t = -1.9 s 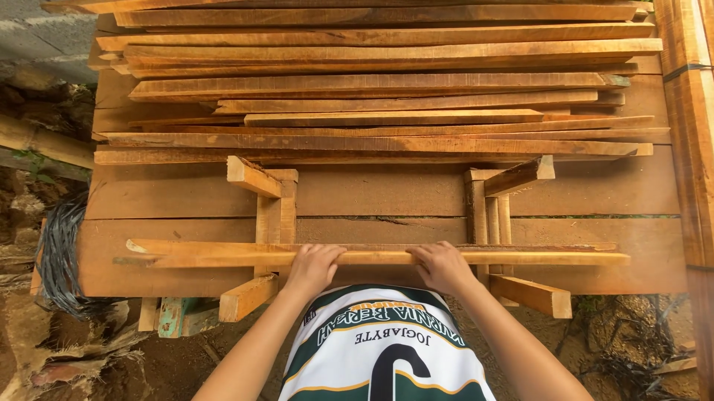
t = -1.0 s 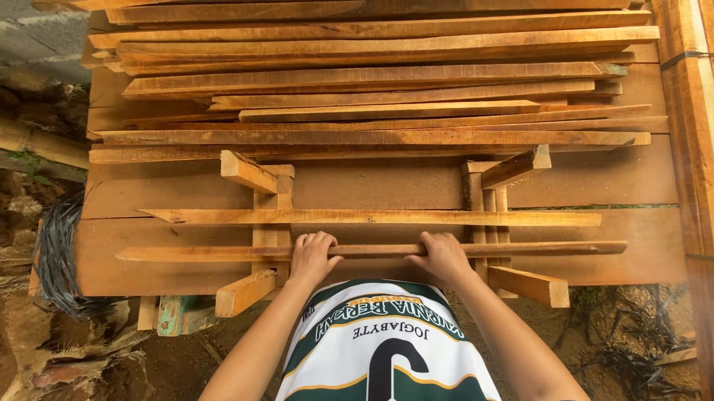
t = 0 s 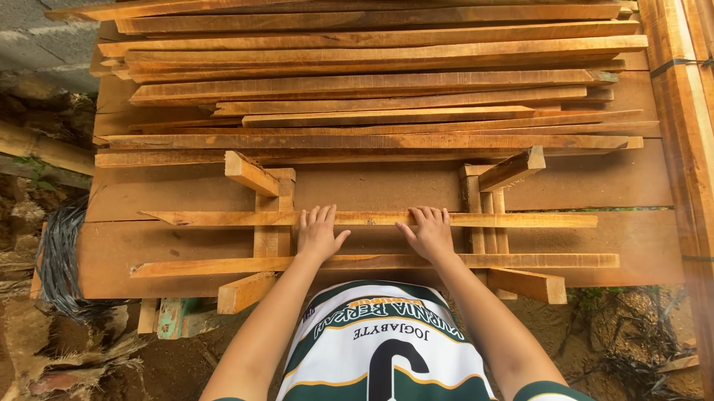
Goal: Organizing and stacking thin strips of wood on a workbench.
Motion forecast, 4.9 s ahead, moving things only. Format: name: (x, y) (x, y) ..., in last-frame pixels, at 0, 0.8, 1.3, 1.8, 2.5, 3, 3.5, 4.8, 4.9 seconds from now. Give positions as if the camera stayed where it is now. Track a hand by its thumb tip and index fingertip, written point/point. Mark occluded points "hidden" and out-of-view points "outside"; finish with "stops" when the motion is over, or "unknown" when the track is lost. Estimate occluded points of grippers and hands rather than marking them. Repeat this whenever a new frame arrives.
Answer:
light pointed wood strip: (371, 218) (369, 247) (375, 248) stops
green-tipped wood strip: (374, 85) (374, 85) (374, 85) (374, 85) (374, 85) (374, 85) (371, 86) (378, 209) (380, 212)
left hand: (346, 234)/(332, 208) (344, 260)/(334, 242) (345, 262)/(335, 236) (347, 277)/(344, 238) (346, 263)/(336, 240) (348, 211)/(342, 207) (336, 95)/(328, 81) (337, 224)/(333, 203) (338, 225)/(335, 207)
right hand: (399, 225)/(410, 210) (397, 253)/(409, 243) (400, 254)/(413, 247) (407, 279)/(415, 236) (406, 269)/(412, 238) (403, 194)/(411, 184) (405, 94)/(415, 72) (429, 217)/(432, 196) (420, 219)/(423, 200)

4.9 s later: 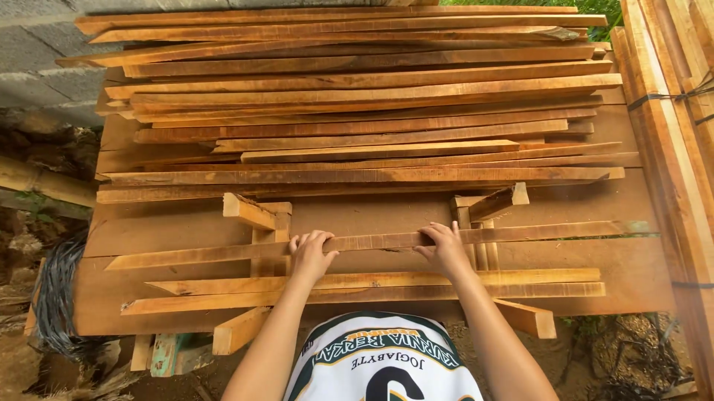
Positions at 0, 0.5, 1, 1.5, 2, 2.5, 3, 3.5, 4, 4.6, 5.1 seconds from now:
green-tipped wood strip: (377, 242) (375, 242) (372, 261) (374, 262) (371, 261) (370, 261) (374, 261) stops
left hand: (335, 255)/(333, 238) (338, 250)/(334, 232) (344, 268)/(336, 254) (349, 286)/(335, 254) (349, 286)/(335, 254) (351, 288)/(336, 252) (353, 287)/(337, 252) (352, 287)/(336, 254) (353, 282)/(337, 251) (354, 278)/(339, 257) (354, 278)/(339, 257)
right hand: (416, 250)/(419, 232) (415, 248)/(417, 234) (404, 264)/(413, 252) (402, 264)/(410, 255) (400, 264)/(410, 256) (397, 262)/(412, 255) (392, 264)/(403, 254) (390, 264)/(404, 258) stops

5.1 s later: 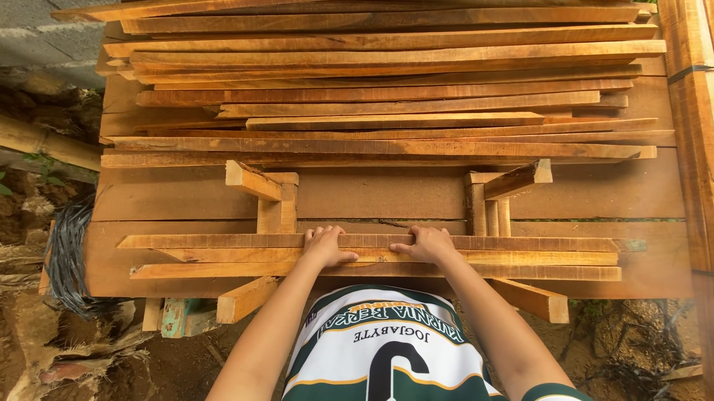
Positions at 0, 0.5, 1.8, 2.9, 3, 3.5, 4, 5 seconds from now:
long golden wood strip: hidden hidden outside outside outside outside outside (376, 113)
long pointed wood strip with a knot: outside outside outside outside outside outside (336, 8) (363, 77)
small bunch of wood strips: hidden hidden outside (370, 73) (371, 86) (373, 99) stops
left hand: (357, 257)/(343, 236) (360, 258)/(343, 238) (330, 3)/outside (303, 65)/(312, 34) (312, 79)/(314, 50) outside (326, 1)/outside (327, 17)/outside
right hand: (392, 246)/(411, 240) (409, 212)/(418, 207) (437, 6)/outside (473, 73)/(477, 30) (477, 92)/(471, 48) outside (429, 4)/outside (434, 12)/outside

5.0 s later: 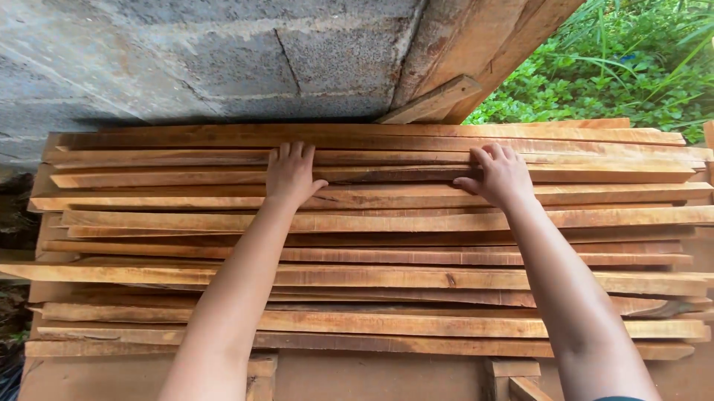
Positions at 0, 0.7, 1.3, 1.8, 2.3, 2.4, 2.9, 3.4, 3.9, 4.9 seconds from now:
long wood strip with a dark side: (377, 174) (389, 259) outside outside (384, 396) outside outside outside outside outside
left hand: (322, 185)/(310, 148) (303, 276)/(298, 248) outside outside (318, 393)/(318, 373) outside/(330, 381) outside outside outside outside
right hand: (459, 182)/(473, 149) (480, 280)/(489, 248) outside outside outside/(449, 391) outside/(446, 393) outside outside outside outside

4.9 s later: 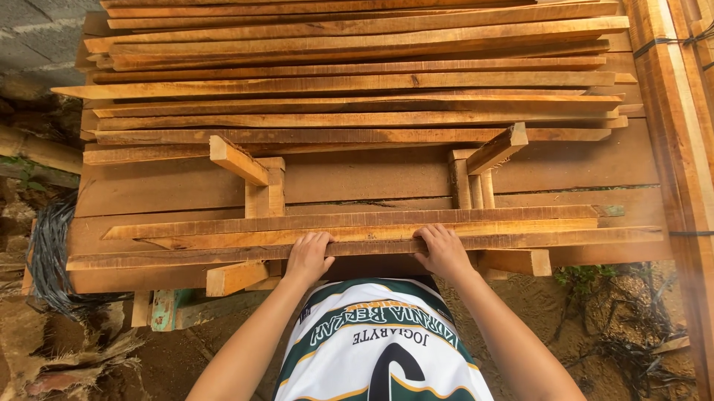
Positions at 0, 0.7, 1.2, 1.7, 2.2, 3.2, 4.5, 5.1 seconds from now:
long golden wood strip: (363, 119) (363, 119) (363, 119) (363, 119) (363, 119) (363, 119) (372, 118) (362, 221)
left hand: (330, 260)/(331, 243) (334, 258)/(334, 239) (333, 259)/(331, 238) (335, 261)/(336, 240) (336, 260)/(340, 240) (347, 157)/(340, 146) (334, 139)/(326, 109) (342, 230)/(337, 214)
right hand: (418, 258)/(418, 237) (405, 254)/(408, 235) (404, 257)/(412, 234) (407, 257)/(408, 239) (365, 220)/(377, 211) (390, 154)/(399, 133) (407, 133)/(419, 104) (395, 231)/(399, 213)

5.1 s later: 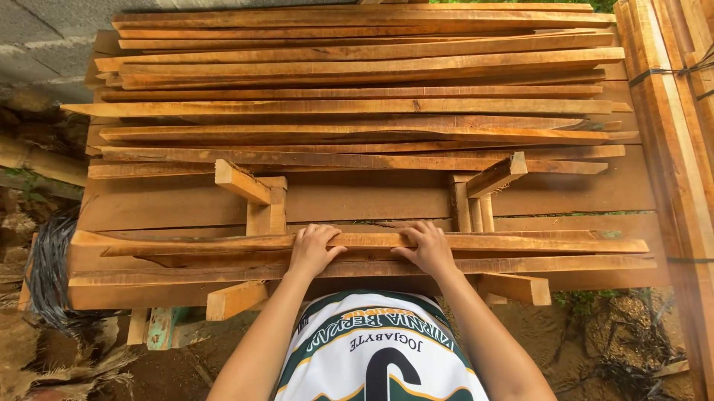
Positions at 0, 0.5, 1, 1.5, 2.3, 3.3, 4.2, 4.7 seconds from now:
long golden wood strip: (364, 241) (364, 249) (365, 253) (369, 250) stops
left hand: (344, 249)/(340, 232) (346, 265)/(339, 243) (347, 270)/(338, 247) (344, 270)/(338, 245) (344, 279)/(343, 246) (345, 277)/(344, 244) (354, 194)/(343, 179) (328, 167)/(328, 150)
right hand: (395, 251)/(400, 233) (396, 256)/(401, 243) (396, 260)/(401, 246) (393, 261)/(404, 245) (386, 276)/(396, 244) (367, 241)/(383, 236) (391, 185)/(398, 167) (398, 170)/(405, 149)

